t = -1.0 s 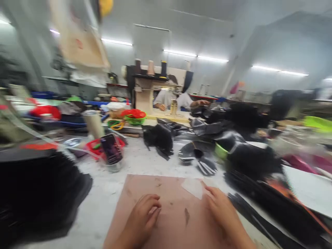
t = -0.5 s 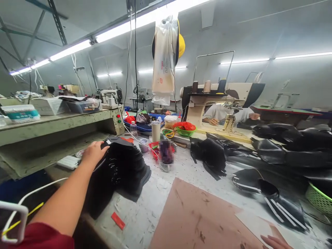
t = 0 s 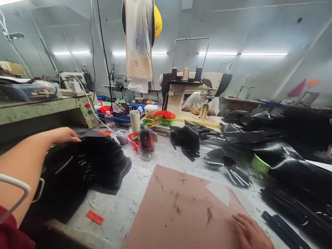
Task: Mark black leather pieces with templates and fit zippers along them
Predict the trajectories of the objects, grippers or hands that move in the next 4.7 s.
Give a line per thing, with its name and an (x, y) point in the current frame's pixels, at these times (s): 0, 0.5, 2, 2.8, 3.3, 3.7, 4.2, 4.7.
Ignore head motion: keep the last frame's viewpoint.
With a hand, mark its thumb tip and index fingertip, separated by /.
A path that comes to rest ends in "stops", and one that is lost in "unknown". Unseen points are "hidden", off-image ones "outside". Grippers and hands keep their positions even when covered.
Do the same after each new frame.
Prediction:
black leather piece: (83, 140) (161, 193) (187, 237) (185, 234) (186, 232) (187, 233) (185, 237) (184, 233)
small white template patch: (219, 192) (216, 187) (199, 222) (194, 209) (195, 209) (196, 208) (190, 205) (189, 206)
left hand: (88, 126)/(72, 137) (158, 190)/(159, 192) (189, 214)/(197, 217) (187, 204)/(186, 207) (188, 203)/(187, 207) (188, 203)/(187, 207) (186, 203)/(187, 210) (173, 209)/(177, 209)

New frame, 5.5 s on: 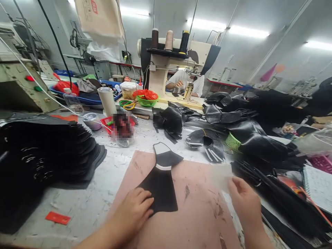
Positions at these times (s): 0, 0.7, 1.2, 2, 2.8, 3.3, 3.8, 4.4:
black leather piece: (158, 185) (161, 190) (161, 190) (161, 190) (161, 190) (161, 190) (160, 176) (159, 164)
rounded white template patch: (220, 177) (144, 225) (145, 215) (146, 215) (138, 214) (142, 209) (139, 172) (139, 172)
left hand: (149, 205)/(155, 200) (132, 231)/(129, 234) (133, 222)/(136, 226) (134, 222)/(136, 226) outside/(141, 223) (124, 245)/(138, 219) unknown
right hand: (227, 180)/(224, 180) (153, 223)/(148, 217) (153, 210)/(146, 206) (153, 207)/(146, 205) (140, 220)/(134, 201) (145, 226)/(149, 192) (273, 212)/(265, 203) (262, 199)/(258, 197)

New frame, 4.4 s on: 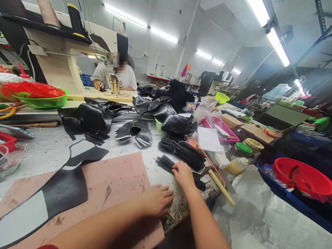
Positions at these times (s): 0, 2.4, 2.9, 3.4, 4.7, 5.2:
black leather piece: (62, 187) (62, 187) (58, 190) (72, 187) (68, 234) (69, 238)
black zipper: (177, 173) (119, 238) outside outside outside outside
left hand: (169, 212)/(172, 200) (106, 201)/(136, 221) (86, 200)/(76, 198) (91, 181)/(91, 176) outside outside

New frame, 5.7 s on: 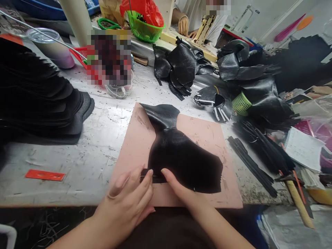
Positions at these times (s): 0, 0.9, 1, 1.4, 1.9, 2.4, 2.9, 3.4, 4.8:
black leather piece: (177, 152) (177, 151) (178, 151) (175, 150) (175, 146) (174, 145) (174, 145) (182, 151) (174, 159)
black zipper: (158, 177) (170, 177) (171, 177) (172, 173) (177, 172) (178, 172) (180, 172) (163, 176) (160, 194)
left hand: (154, 201)/(154, 184) (167, 199)/(161, 173) (167, 197)/(162, 174) (173, 201)/(168, 173) (178, 199)/(171, 174) (177, 196)/(172, 173) (178, 198)/(176, 170) (174, 194)/(170, 187) (163, 177)/(158, 175)

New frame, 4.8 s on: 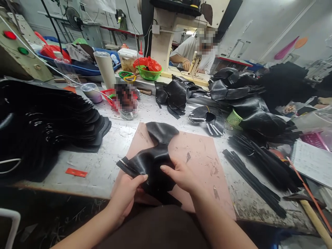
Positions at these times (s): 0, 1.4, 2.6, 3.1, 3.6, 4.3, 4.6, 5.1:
black leather piece: (156, 159) (161, 159) (159, 158) (162, 159) (163, 157) (163, 156) (161, 154) (160, 155)
black zipper: (148, 185) (150, 178) (151, 180) (153, 181) (153, 179) (152, 176) (151, 177) (150, 174)
left hand: (151, 174)/(150, 175) (159, 174)/(157, 186) (160, 175)/(159, 177) (160, 172)/(162, 174) (163, 175)/(161, 181) (167, 174)/(160, 188) (169, 177)/(163, 182) (169, 175)/(163, 172)
right hand: (161, 168)/(158, 164) (170, 177)/(165, 175) (168, 178)/(163, 168) (171, 176)/(166, 170) (174, 174)/(169, 166) (171, 176)/(168, 166) (173, 173)/(171, 167) (174, 175)/(172, 176)

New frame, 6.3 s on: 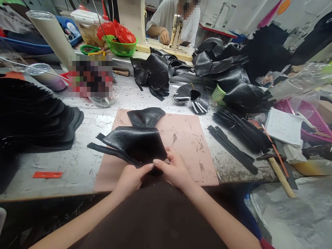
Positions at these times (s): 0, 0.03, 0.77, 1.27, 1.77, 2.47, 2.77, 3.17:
black leather piece: (139, 140) (139, 140) (139, 140) (146, 139) (150, 141) (156, 145) stops
black zipper: (129, 160) (129, 160) (127, 157) (138, 165) (150, 168) (165, 172) stops
silver marking pen: hidden hidden hidden hidden (217, 167) (195, 173) stops
left hand: (155, 164)/(151, 167) (156, 164)/(151, 167) (154, 161)/(148, 159) unknown
right hand: (154, 160)/(155, 164) (154, 160)/(155, 164) (157, 164)/(158, 166) (180, 155)/(181, 147) (213, 168)/(214, 164) (184, 171)/(179, 170) stops

